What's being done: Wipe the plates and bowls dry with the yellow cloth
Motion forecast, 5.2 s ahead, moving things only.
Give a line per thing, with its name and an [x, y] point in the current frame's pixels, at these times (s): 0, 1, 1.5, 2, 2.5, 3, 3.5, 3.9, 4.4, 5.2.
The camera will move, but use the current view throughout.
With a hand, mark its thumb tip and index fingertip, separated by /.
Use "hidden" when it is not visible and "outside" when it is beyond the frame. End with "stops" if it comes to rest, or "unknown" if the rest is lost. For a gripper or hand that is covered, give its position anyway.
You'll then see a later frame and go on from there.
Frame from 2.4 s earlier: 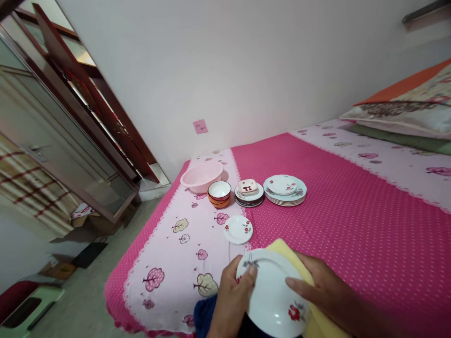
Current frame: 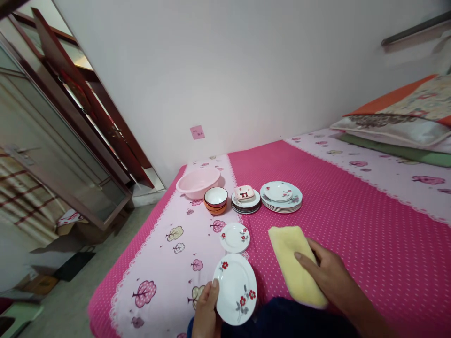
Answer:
yellow cloth: [295, 263] [274, 233] stops
small white plate with red flowers: [235, 289] [252, 278] [284, 257] [287, 194] [281, 190] stops
left hand: [221, 278]/[223, 278] [235, 272]/[236, 276] [251, 267]/[263, 274] [264, 254]/[269, 258] stops
right hand: [291, 252]/[287, 241] [273, 288]/[268, 299] [304, 266]/[300, 271] [301, 195]/[300, 197] [289, 189]/[289, 191] [290, 189]/[290, 190] [288, 190]/[290, 189] [283, 194]/[285, 188] [277, 200]/[279, 196] [278, 200]/[279, 195]

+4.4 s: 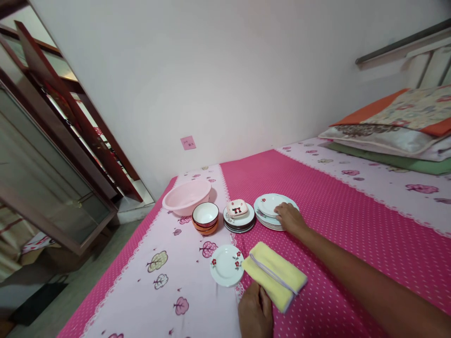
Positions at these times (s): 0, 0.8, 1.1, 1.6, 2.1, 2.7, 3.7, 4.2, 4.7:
yellow cloth: [275, 275] [275, 275] [275, 275] [275, 275] [275, 275] [275, 275] [275, 275] [275, 275] [267, 296]
left hand: [261, 288]/[269, 294] [262, 290]/[268, 295] [261, 288]/[269, 293] [260, 287]/[266, 291] [262, 284]/[263, 284] [261, 285]/[265, 287] [260, 286]/[267, 289] [258, 288]/[265, 289] [257, 288]/[264, 284]
right hand: [273, 216]/[274, 211] [274, 216]/[275, 210] [274, 226]/[274, 219] [315, 285]/[306, 273] [314, 283]/[304, 272] [314, 282]/[304, 273] [316, 283]/[307, 275] [275, 250]/[271, 243] [272, 256]/[264, 252]

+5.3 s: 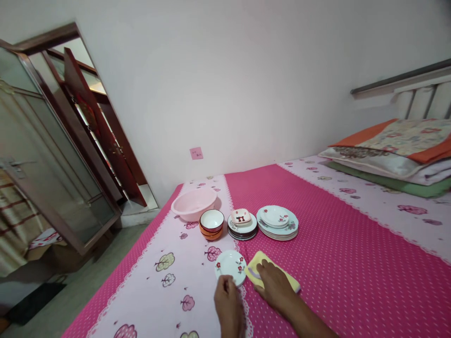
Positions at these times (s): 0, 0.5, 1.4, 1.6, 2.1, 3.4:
small white plate with red flowers: [230, 267] [230, 268] [220, 248] [218, 243] [229, 247] [224, 245]
left hand: [231, 278]/[234, 282] [221, 270]/[217, 274] unknown
right hand: [260, 286]/[256, 269] [262, 289]/[254, 267] [263, 287]/[254, 268] [264, 288]/[254, 266] [265, 291]/[256, 273] [277, 301]/[262, 274]

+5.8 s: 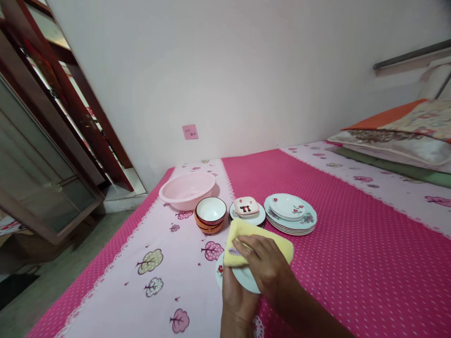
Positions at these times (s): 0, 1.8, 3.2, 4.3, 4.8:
yellow cloth: [255, 244] [256, 244] [265, 240] [244, 281] [241, 285]
right hand: [246, 256]/[234, 241] [250, 257]/[235, 247] [251, 250]/[240, 243] [233, 300]/[218, 296] [233, 300]/[217, 292]

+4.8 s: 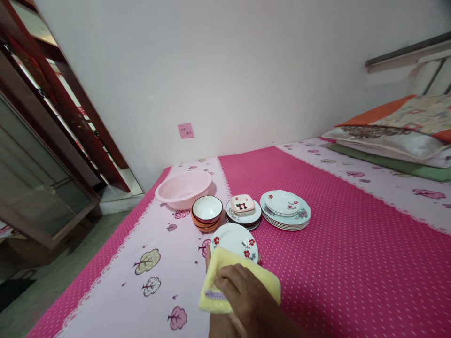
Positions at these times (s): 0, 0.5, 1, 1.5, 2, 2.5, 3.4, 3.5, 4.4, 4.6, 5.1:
yellow cloth: [236, 281] [238, 266] [269, 240] [270, 249] [256, 233] [257, 240] [254, 249] [251, 252] [262, 236] [268, 233] [265, 239]
small white plate with red flowers: hidden [230, 248] [241, 235] [238, 243] [245, 246] [241, 244] [234, 241] [233, 241] [253, 245] [252, 242] [256, 247]
right hand: [229, 296]/[213, 289] [240, 273]/[221, 252] [256, 237]/[255, 227] [263, 227]/[256, 227] [268, 243]/[258, 229] [264, 252]/[244, 238] [268, 262]/[252, 252] [266, 267]/[248, 256] [262, 247]/[246, 234] [275, 243]/[255, 230] [260, 250]/[246, 244]

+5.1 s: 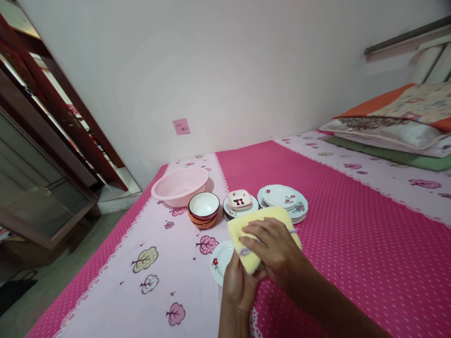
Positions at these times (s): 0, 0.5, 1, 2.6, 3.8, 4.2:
yellow cloth: [261, 235] [260, 224] [270, 251] [281, 233] [257, 234] [258, 231]
small white plate with red flowers: [252, 242] [256, 242] [243, 236] [238, 239] [252, 247] [241, 236]
left hand: [242, 241]/[251, 234] [233, 239]/[249, 228] [221, 238]/[234, 223] [218, 239]/[233, 226] [235, 242]/[247, 229] [220, 239]/[234, 224]
right hand: [256, 246]/[242, 241] [273, 234]/[257, 222] [272, 237]/[263, 230] [268, 244]/[262, 249] [260, 245]/[242, 227] [267, 236]/[253, 220]

